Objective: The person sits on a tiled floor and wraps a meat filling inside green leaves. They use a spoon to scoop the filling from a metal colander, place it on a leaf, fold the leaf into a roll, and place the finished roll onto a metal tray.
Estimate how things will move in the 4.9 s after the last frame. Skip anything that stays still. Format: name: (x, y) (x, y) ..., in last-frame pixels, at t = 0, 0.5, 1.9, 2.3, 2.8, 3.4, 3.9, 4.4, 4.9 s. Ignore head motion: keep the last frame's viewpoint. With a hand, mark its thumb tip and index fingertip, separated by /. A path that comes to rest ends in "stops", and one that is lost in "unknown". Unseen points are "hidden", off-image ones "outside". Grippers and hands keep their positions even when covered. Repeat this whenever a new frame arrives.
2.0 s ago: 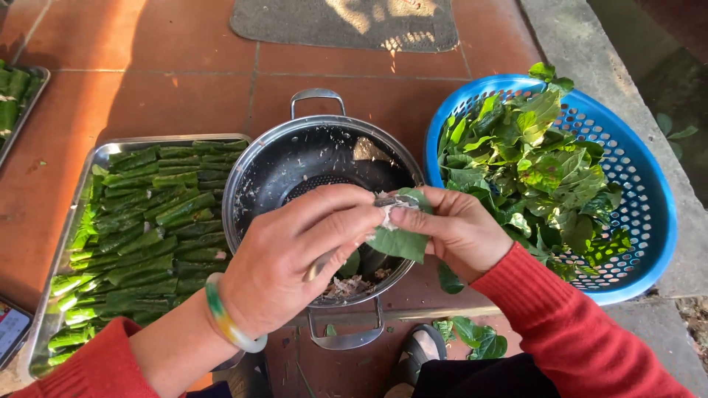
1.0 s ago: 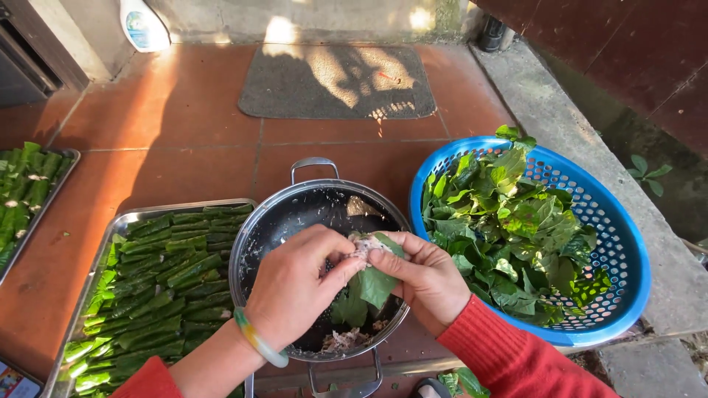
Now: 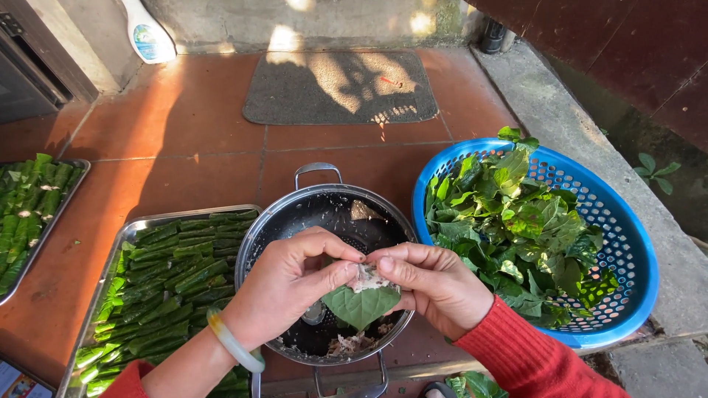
green wrapping leaf: (361, 296) (371, 292) (371, 268) (374, 272) (361, 272) (252, 215) (170, 239) hidden hidden
left hand: (355, 270)/(362, 262) (371, 317)/(381, 266) (362, 289)/(367, 257) (362, 274)/(363, 274) (340, 267)/(342, 263) (228, 212)/(239, 198) (185, 235)/(186, 230) (273, 224)/(279, 214) (436, 244)/(442, 244)
right hand: (384, 266)/(368, 259) (389, 268)/(378, 259) (377, 286)/(375, 269) (368, 287)/(381, 258) (400, 271)/(385, 257) (428, 253)/(397, 232) (468, 201)/(455, 198) (578, 216)/(578, 218) (568, 203)/(561, 204)

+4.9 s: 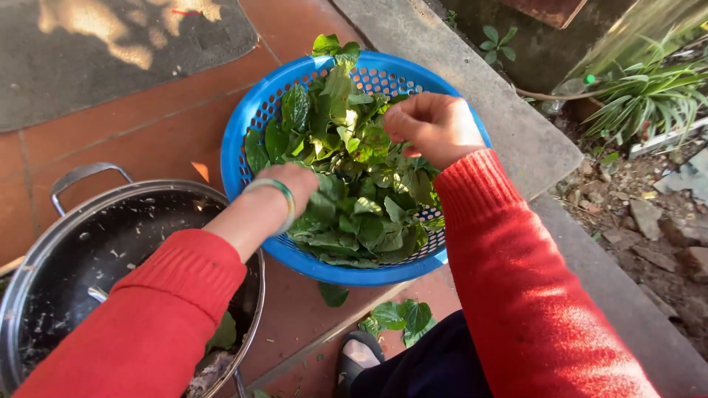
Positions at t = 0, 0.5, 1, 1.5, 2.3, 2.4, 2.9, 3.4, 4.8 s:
metal spoon: (98, 295) (98, 295) (98, 295) (98, 295) (153, 346) (142, 360) hidden hidden hidden
small pale green leaf: hidden hidden (359, 184) (314, 204) (315, 206) (303, 229) (280, 372) (274, 378) (283, 362)
left hand: (296, 203)/(305, 199) (341, 223)/(350, 222) (331, 176)/(330, 142) (278, 187)/(271, 177) (118, 341)/(126, 322) (136, 341)/(148, 333) (196, 343)/(191, 366) (167, 379)/(157, 390) (194, 338)/(191, 357)
right hand: (389, 116)/(386, 119) (376, 153)/(370, 148) (337, 165)/(343, 154) (298, 190)/(297, 174) (317, 204)/(308, 183) (306, 225)/(294, 216) (278, 386)/(280, 388) (268, 381)/(276, 377) (280, 380)/(283, 375)

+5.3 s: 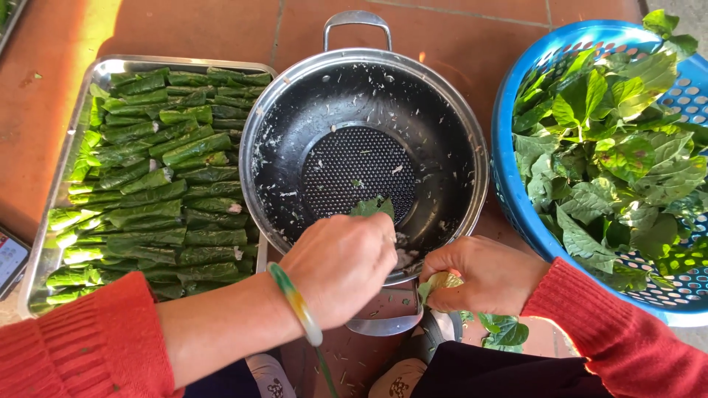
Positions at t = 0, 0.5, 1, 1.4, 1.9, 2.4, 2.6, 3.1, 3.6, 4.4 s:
metal spoon: hidden (403, 182) (384, 206) (380, 211) (374, 219) (368, 226) (401, 150) (460, 118) hidden hidden
small pale green leaf: (438, 286) (463, 290) (482, 246) (455, 231) (451, 229) (458, 227) (442, 210) (424, 192) (408, 190) (390, 210)
left hand: (389, 238)/(380, 259) (363, 163)/(383, 175) (360, 187)/(379, 194) (395, 262)/(403, 253) (394, 242)/(383, 261) (340, 192)/(358, 217) (344, 143)/(387, 132) (329, 241)/(391, 152) (379, 173)/(397, 139) (392, 189)/(412, 183)
right hand: (431, 304)/(430, 302) (454, 285)/(439, 273) (481, 238)/(479, 238) (462, 228)/(458, 223) (458, 225)/(453, 224) (458, 217)/(455, 213) (456, 206)/(443, 187) (429, 178)/(426, 168) (427, 184)/(417, 160) (418, 193)/(398, 164)

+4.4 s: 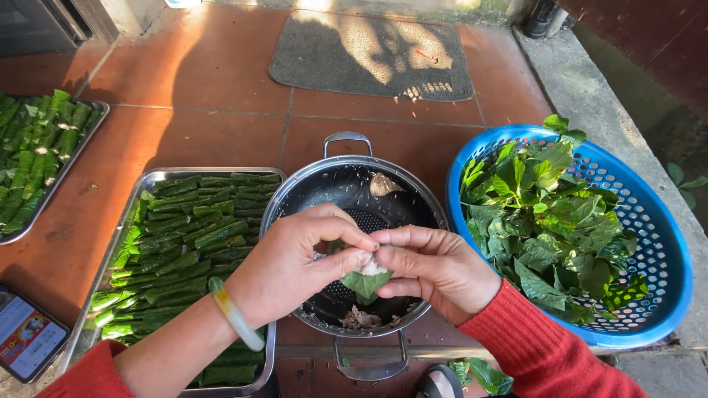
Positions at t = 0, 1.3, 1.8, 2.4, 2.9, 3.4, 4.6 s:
small pale green leaf: (366, 273) (362, 264) (369, 270) (367, 268) (233, 209) (163, 206) hidden
left hand: (364, 256)/(377, 251) (363, 247)/(365, 254) (364, 260)/(362, 261) (348, 275)/(352, 264) (218, 211)/(232, 200) (158, 213)/(168, 202) (459, 225)/(467, 216)
right hand: (386, 260)/(371, 240) (374, 261)/(371, 242) (382, 257)/(372, 253) (383, 273)/(375, 257) (378, 251)/(371, 235) (458, 198)/(456, 194) (649, 182)/(646, 179)

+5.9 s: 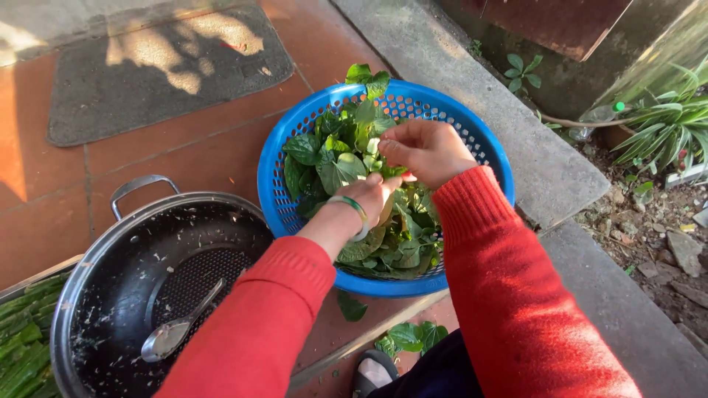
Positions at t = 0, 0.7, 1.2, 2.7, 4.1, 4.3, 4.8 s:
metal spoon: (179, 326) (204, 301) (219, 286) (188, 376) (167, 330) (91, 304) (91, 304)
large green leaf: (346, 174) (370, 200) (348, 197) (316, 370) (218, 302) (206, 301) (156, 348)
left hand: (368, 211)/(396, 179) (337, 177)/(340, 168) (205, 306)/(208, 298) (188, 356)/(214, 352) (133, 313)/(108, 293) (123, 308)/(127, 287) (121, 352)/(106, 270)
right hand: (385, 149)/(383, 142) (345, 191)/(348, 178) (337, 182)/(366, 199) (290, 367)/(297, 369) (207, 290)/(205, 281) (197, 283)/(198, 280) (173, 328)/(163, 307)

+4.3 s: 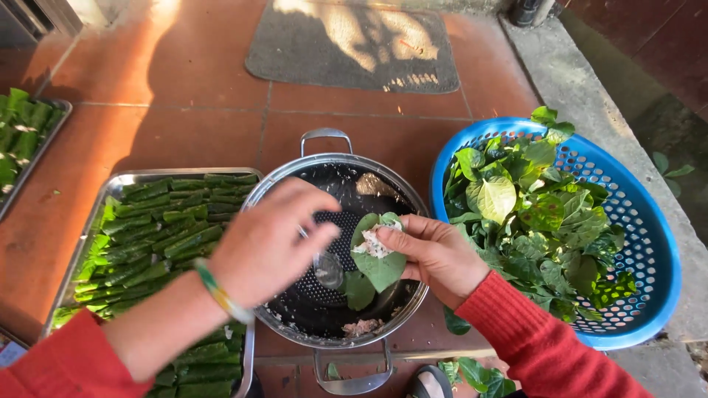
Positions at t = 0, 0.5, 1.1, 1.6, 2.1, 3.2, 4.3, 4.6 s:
large green leaf: (378, 252) (361, 271) (360, 307) (371, 302) (388, 292) (424, 240) (369, 269) (371, 259)
left hand: (335, 227)/(335, 212) (355, 261)/(352, 193) (359, 274)/(372, 261) (359, 285)/(377, 249) (354, 263)/(364, 263) (348, 310)/(347, 316) (366, 252)/(386, 236) (363, 247)/(387, 234)
right hand: (381, 234)/(374, 232) (376, 262)/(365, 241) (371, 285)/(359, 249) (377, 282)/(369, 258) (391, 277)/(377, 255) (433, 237)/(425, 217) (390, 253)/(381, 231) (406, 251)/(384, 226)

